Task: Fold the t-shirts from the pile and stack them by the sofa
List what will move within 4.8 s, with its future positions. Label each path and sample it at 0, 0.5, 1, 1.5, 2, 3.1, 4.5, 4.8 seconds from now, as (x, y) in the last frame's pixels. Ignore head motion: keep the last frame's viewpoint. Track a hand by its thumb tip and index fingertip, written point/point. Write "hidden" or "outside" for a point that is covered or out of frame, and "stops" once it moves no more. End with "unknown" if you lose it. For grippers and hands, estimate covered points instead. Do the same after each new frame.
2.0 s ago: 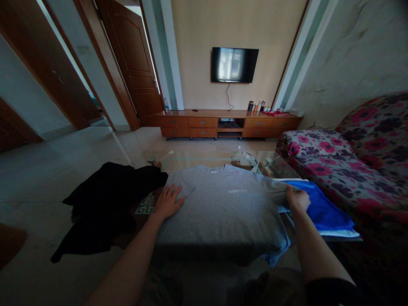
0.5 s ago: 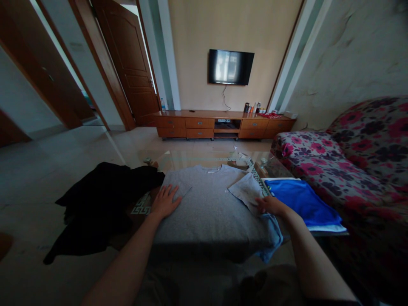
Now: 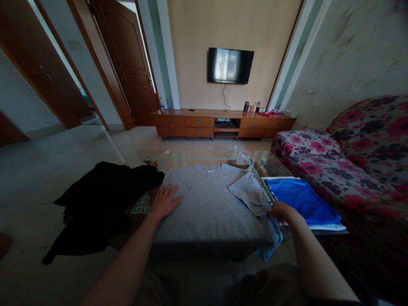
right hand: (267, 217)/(267, 213) (269, 219)/(275, 221) (281, 249)/(288, 258) (281, 247)/(280, 252) (289, 271)/(296, 279) (230, 190)/(230, 191) (207, 243)/(209, 250) outside

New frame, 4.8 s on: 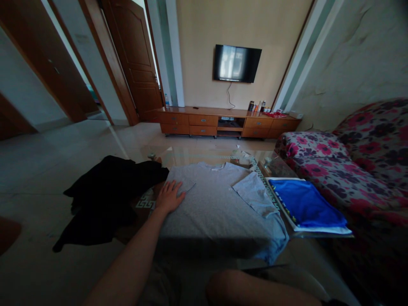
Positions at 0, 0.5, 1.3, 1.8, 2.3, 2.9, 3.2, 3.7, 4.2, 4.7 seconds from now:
right hand: outside (231, 197)/(228, 194) (237, 187)/(235, 189) (211, 296)/(217, 295) unknown

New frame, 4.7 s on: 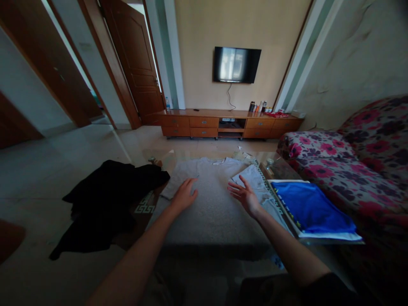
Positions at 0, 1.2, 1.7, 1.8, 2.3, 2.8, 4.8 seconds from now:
gray t-shirt: (215, 205) (215, 205) (215, 205) (215, 205) (216, 209) (216, 210) (217, 214)
left hand: (196, 191)/(199, 180) (180, 204)/(180, 202) (130, 272)/(119, 287) unknown
right hand: (239, 191)/(240, 176) (260, 204)/(257, 196) (306, 275)/(307, 282) (305, 283)/(296, 272) (296, 284)/(290, 285) (305, 286)/(298, 285) unknown

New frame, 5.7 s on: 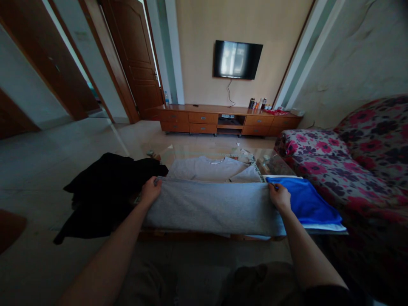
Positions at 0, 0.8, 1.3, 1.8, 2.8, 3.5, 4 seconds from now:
gray t-shirt: (215, 200) (213, 198) (212, 197) (212, 195) stops
left hand: (161, 181)/(160, 180) (193, 197)/(195, 194) (196, 198)/(197, 187) (203, 201)/(203, 190) (205, 211)/(204, 195) (171, 205)/(166, 191) (168, 192)/(165, 182)
right hand: (271, 185)/(272, 187) (234, 199)/(231, 196) (229, 198)/(230, 188) (217, 200)/(219, 190) (211, 208)/(211, 195) (250, 207)/(253, 194) (249, 194)/(253, 185)

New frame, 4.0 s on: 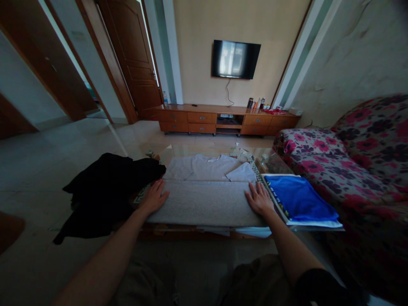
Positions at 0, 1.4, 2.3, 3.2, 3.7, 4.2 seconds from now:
left hand: (167, 191)/(164, 182) (183, 192)/(183, 182) (173, 191)/(168, 182) (181, 172)/(179, 166) (177, 166)/(177, 162) (177, 166)/(177, 162)
right hand: (247, 193)/(252, 184) (242, 193)/(248, 184) (244, 195)/(250, 186) (242, 174)/(242, 168) (248, 168)/(244, 168) (248, 166)/(244, 164)

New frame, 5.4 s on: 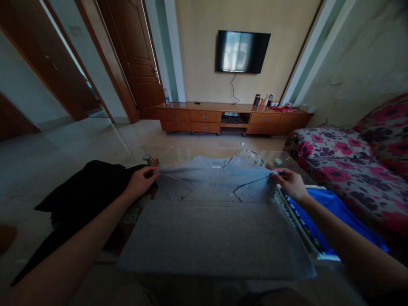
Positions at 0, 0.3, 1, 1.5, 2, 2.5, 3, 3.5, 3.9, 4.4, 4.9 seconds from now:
gray t-shirt: (215, 212) (216, 238) (216, 246) (216, 247) (217, 237) stops
left hand: (159, 174)/(158, 170) (131, 221)/(136, 214) (167, 288)/(173, 286) (170, 250)/(175, 244) (178, 219)/(176, 201) (215, 221)/(216, 203) (191, 215)/(189, 199) (173, 211)/(165, 196) (186, 219)/(186, 201) (200, 229)/(200, 208) (211, 244)/(213, 221)
right hand: (273, 175)/(273, 173) (301, 234)/(297, 227) (264, 290)/(255, 281) (266, 251)/(262, 247) (261, 219)/(266, 204) (214, 218)/(219, 201) (245, 217)/(248, 202) (259, 212)/(268, 200) (251, 218)/(255, 202) (237, 227)/(242, 207) (227, 240)/(228, 217)

